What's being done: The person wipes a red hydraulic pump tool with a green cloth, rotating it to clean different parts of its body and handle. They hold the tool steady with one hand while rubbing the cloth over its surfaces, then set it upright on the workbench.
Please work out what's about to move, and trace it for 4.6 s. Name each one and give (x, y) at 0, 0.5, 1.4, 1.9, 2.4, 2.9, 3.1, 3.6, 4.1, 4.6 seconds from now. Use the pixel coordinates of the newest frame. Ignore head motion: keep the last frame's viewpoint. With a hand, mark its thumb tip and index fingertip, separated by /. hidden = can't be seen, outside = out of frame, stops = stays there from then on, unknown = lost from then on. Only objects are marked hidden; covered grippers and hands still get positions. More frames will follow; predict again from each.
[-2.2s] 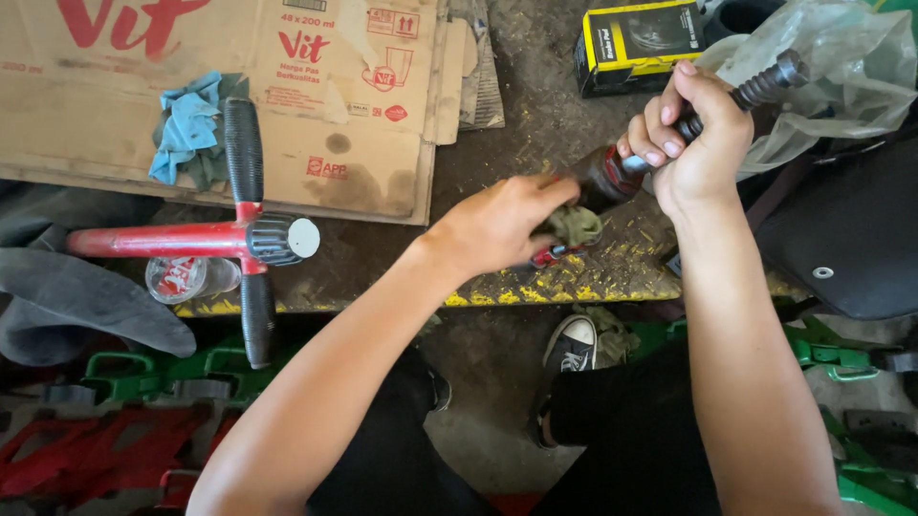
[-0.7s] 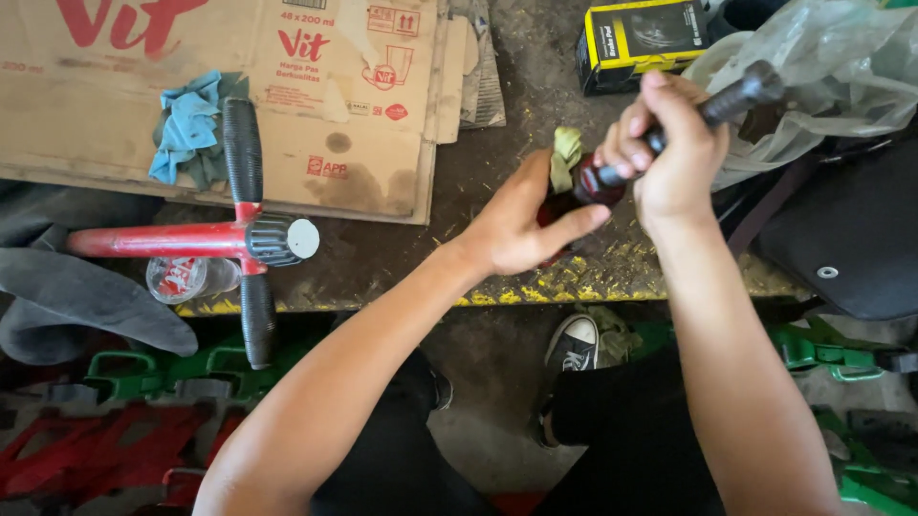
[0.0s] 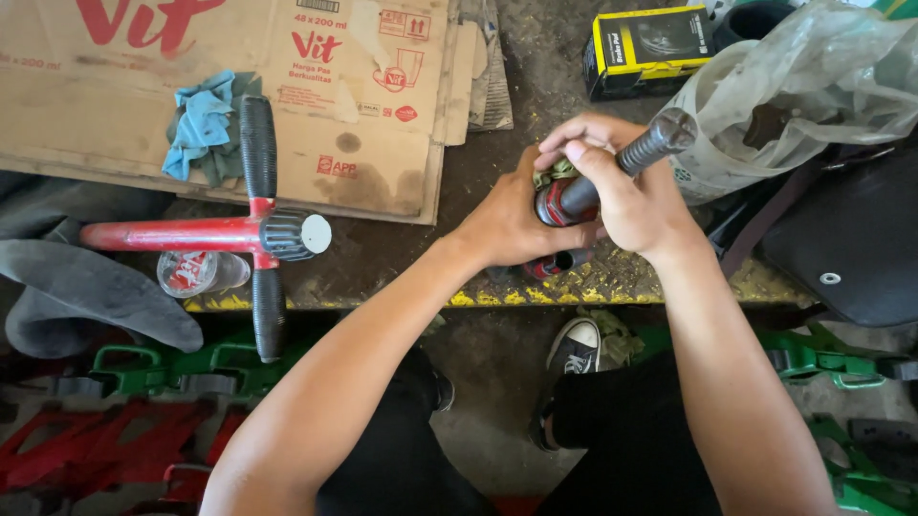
red hydraulic bottle jack: (571, 201) (564, 201) (564, 187) (508, 168) (507, 171) (493, 155) (490, 153) (497, 156) (491, 149) (497, 155)
green cloth: (554, 172) hidden hidden hidden (555, 203) (534, 181) (536, 187) (538, 190) (531, 182) (554, 181)
left hand: (593, 238)/(554, 155) (595, 240)/(516, 156) (587, 203)/(549, 161) (546, 169)/(513, 151) (544, 169)/(506, 154) (525, 147)/(496, 137) (521, 146)/(492, 139) (529, 153)/(493, 136) (522, 141)/(488, 122) (538, 188)/(485, 113)
right hand: (570, 146)/(546, 153) (560, 157)/(536, 161) (590, 154)/(558, 183) (550, 132)/(522, 188) (552, 181)/(545, 168) (540, 191)/(540, 169) (533, 195)/(539, 183) (537, 199)/(534, 181) (535, 194)/(531, 186) (536, 200)/(541, 192)

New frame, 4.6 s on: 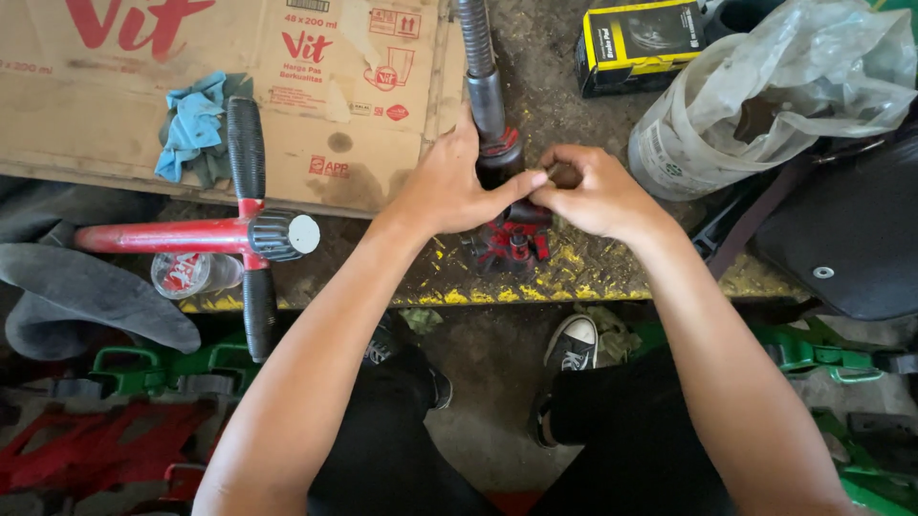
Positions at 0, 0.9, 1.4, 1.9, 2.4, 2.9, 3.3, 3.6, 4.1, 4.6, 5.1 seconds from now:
red hydraulic bottle jack: (496, 149) (507, 157) (497, 163) (503, 168) (499, 170) (512, 175) (520, 179) (521, 177) (517, 174) (504, 150) (513, 157)
green cloth: (554, 175) (528, 197) (526, 194) (527, 206) (542, 192) (543, 217) (552, 198) (556, 200) (554, 176) (545, 147) (547, 150)
left hand: (537, 181)/(484, 107) (508, 208)/(490, 129) (511, 211)/(486, 116) (498, 221)/(501, 135) (528, 210)/(506, 152) (541, 175)/(530, 166) (552, 175)/(537, 161) (552, 176)/(537, 161) (545, 162)/(515, 98) (531, 134)/(483, 66) (545, 162)/(497, 81)
right hand: (535, 194)/(540, 186) (528, 207)/(547, 201) (524, 204)/(540, 198) (528, 215)/(549, 204) (536, 211)/(544, 201) (547, 217)/(545, 211) (556, 191)/(547, 178) (557, 186)/(546, 180) (554, 174)/(533, 160) (545, 168)/(536, 130) (538, 163)/(532, 123)

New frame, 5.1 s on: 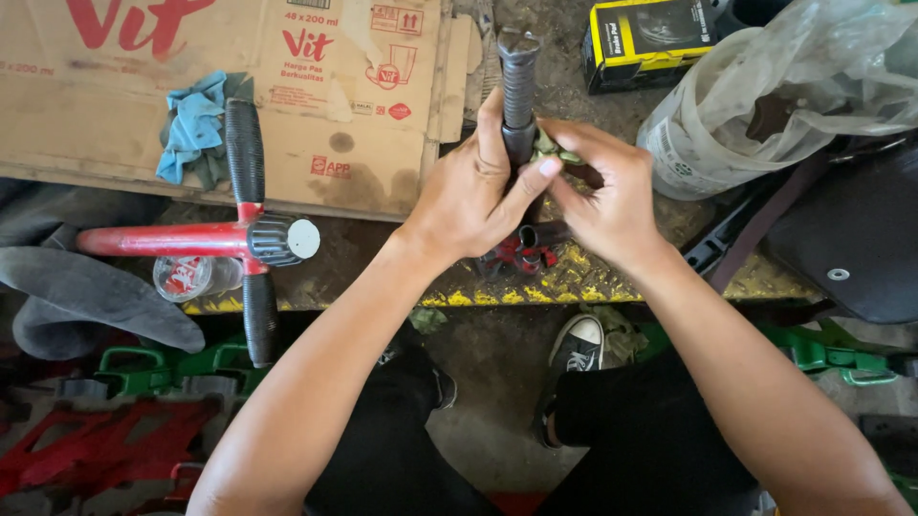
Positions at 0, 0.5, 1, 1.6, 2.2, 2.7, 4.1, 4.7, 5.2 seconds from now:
red hydraulic bottle jack: (518, 158) (519, 151) (513, 142) (519, 156) (513, 156) (513, 153) (515, 173) (520, 181) (509, 165)
green cloth: (554, 149) (544, 149) (538, 127) (550, 183) (549, 172) (547, 186) hidden hidden hidden
left hand: (551, 163)/(501, 78) (550, 158)/(508, 71) (524, 137)/(499, 76) (524, 133)/(506, 102) (528, 141)/(505, 130) (528, 133)/(501, 123) (556, 156)/(540, 143) (566, 164)/(545, 143) (548, 146)/(536, 153)
right hand: (544, 163)/(538, 121) (523, 169)/(536, 95) (523, 219)/(552, 123) (552, 203)/(548, 189) (553, 179)/(551, 173) (556, 189)/(543, 176) (538, 206)/(524, 207) (562, 130)/(519, 120) (547, 182)/(529, 187)

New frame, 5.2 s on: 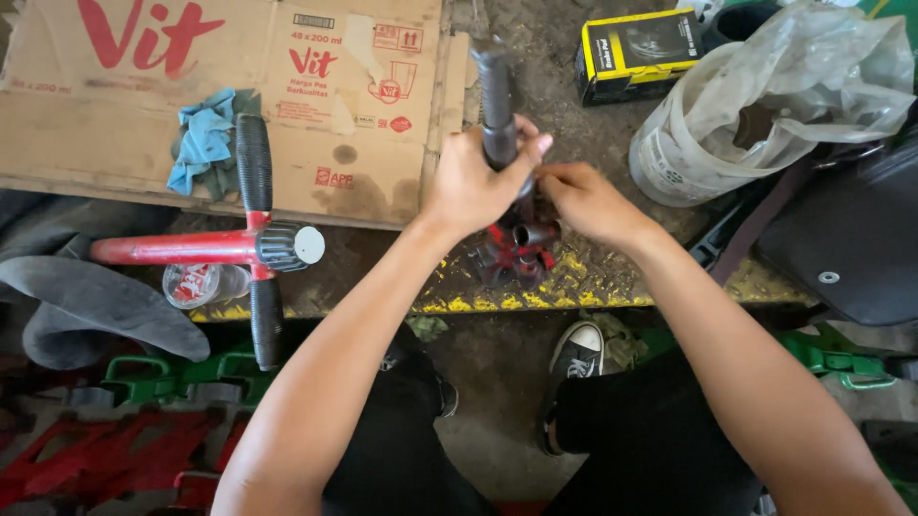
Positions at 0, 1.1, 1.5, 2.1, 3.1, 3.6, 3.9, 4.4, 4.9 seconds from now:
red hydraulic bottle jack: (506, 166) (487, 155) (482, 153) (479, 153) (450, 172) (428, 171) (434, 162) (442, 153) (437, 154)
green cloth: hidden (553, 184) (537, 181) (522, 184) (498, 222) (482, 220) (496, 202) (478, 194) (480, 174)
left hand: (544, 147)/(533, 155) (514, 111)/(507, 129) (511, 111)/(504, 130) (462, 59)/(490, 80) (464, 137)/(456, 140) (436, 132)/(423, 138) (450, 123)/(440, 127) (465, 109)/(470, 128) (463, 105)/(470, 126)
right hand: (545, 184)/(527, 189) (534, 193)/(534, 183) (537, 191)/(542, 156) (520, 193)/(528, 166) (501, 226)/(493, 201) (496, 220)/(498, 206) (503, 194)/(497, 188) (456, 226)/(453, 188) (488, 186)/(480, 167)

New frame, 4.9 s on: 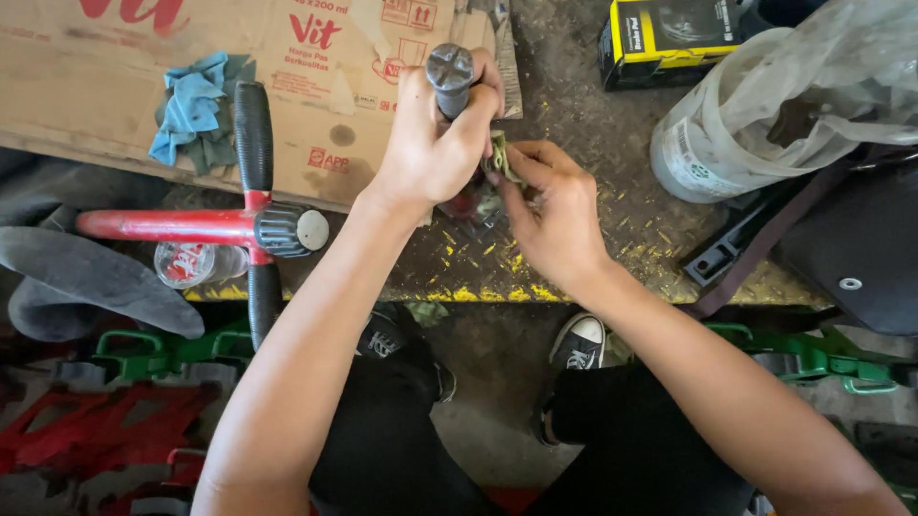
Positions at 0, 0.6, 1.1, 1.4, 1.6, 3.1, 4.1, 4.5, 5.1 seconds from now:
red hydraulic bottle jack: (456, 143) (463, 153) (458, 153) (457, 149) (471, 132) (463, 154) (486, 168) (540, 244) (504, 204)
green cloth: (498, 166) (494, 198) (491, 227) (496, 209) (497, 196) (485, 122) (516, 216) (527, 251) (517, 198)
left hand: (486, 91)/(493, 115) (479, 88)/(487, 116) (481, 91)/(490, 104) (489, 90)/(501, 102) (501, 72)/(516, 84) outside/(510, 8) (559, 87)/(555, 68) (657, 138)/(663, 133) (514, 19)/(536, 28)
right hand: (506, 179)/(499, 158) (482, 206)/(497, 205) (469, 222)/(495, 217) (475, 210)/(502, 193) (477, 200)/(514, 192) (445, 187)/(492, 110) (473, 143)/(465, 113) (529, 199)/(526, 160) (527, 239)/(528, 173)

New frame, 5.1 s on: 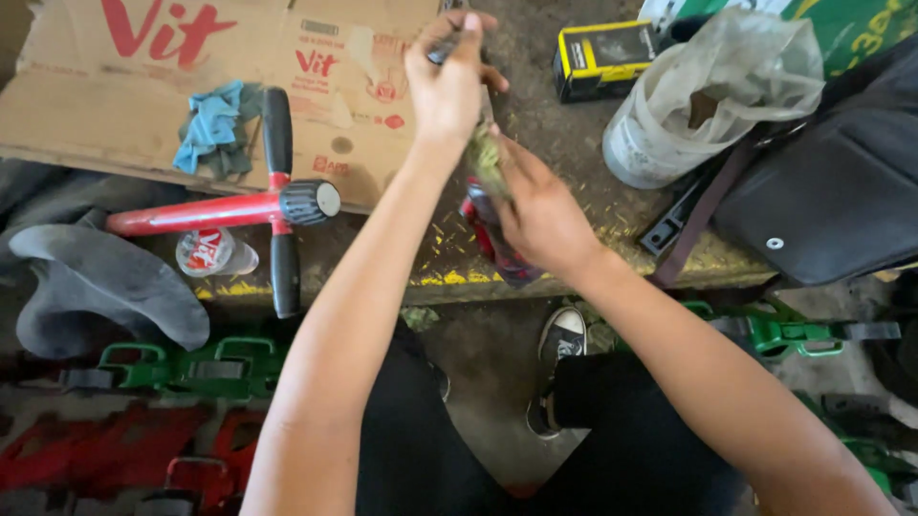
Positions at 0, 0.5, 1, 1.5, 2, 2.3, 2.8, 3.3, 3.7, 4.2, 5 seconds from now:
red hydraulic bottle jack: (478, 172) (463, 158) (451, 167) (456, 169) (451, 170) (454, 169) (466, 172) (452, 171) (453, 168) (455, 172) (463, 172)
green cloth: (486, 158) (485, 183) (488, 168) (491, 176) (533, 213) (543, 212) (527, 211) (501, 203) (473, 205) (487, 215) (474, 229)
left hand: (472, 18)/(491, 26) (456, 57)/(478, 80) (398, 64)/(411, 86) (392, 64)/(407, 90) (389, 70)/(397, 92) (386, 69)/(403, 90) (410, 63)/(426, 90) (385, 74)/(401, 93) (387, 74)/(403, 96) (388, 74)/(406, 97) (401, 76)/(411, 105)
right hand: (497, 194)/(493, 135) (499, 211)/(496, 162) (484, 231)/(498, 145) (501, 158)/(508, 165) (533, 201)/(518, 184) (530, 222)/(526, 195) (518, 207)/(517, 187) (536, 219)/(496, 172) (483, 200)/(495, 175) (499, 207)/(517, 190) (496, 243)/(502, 221)

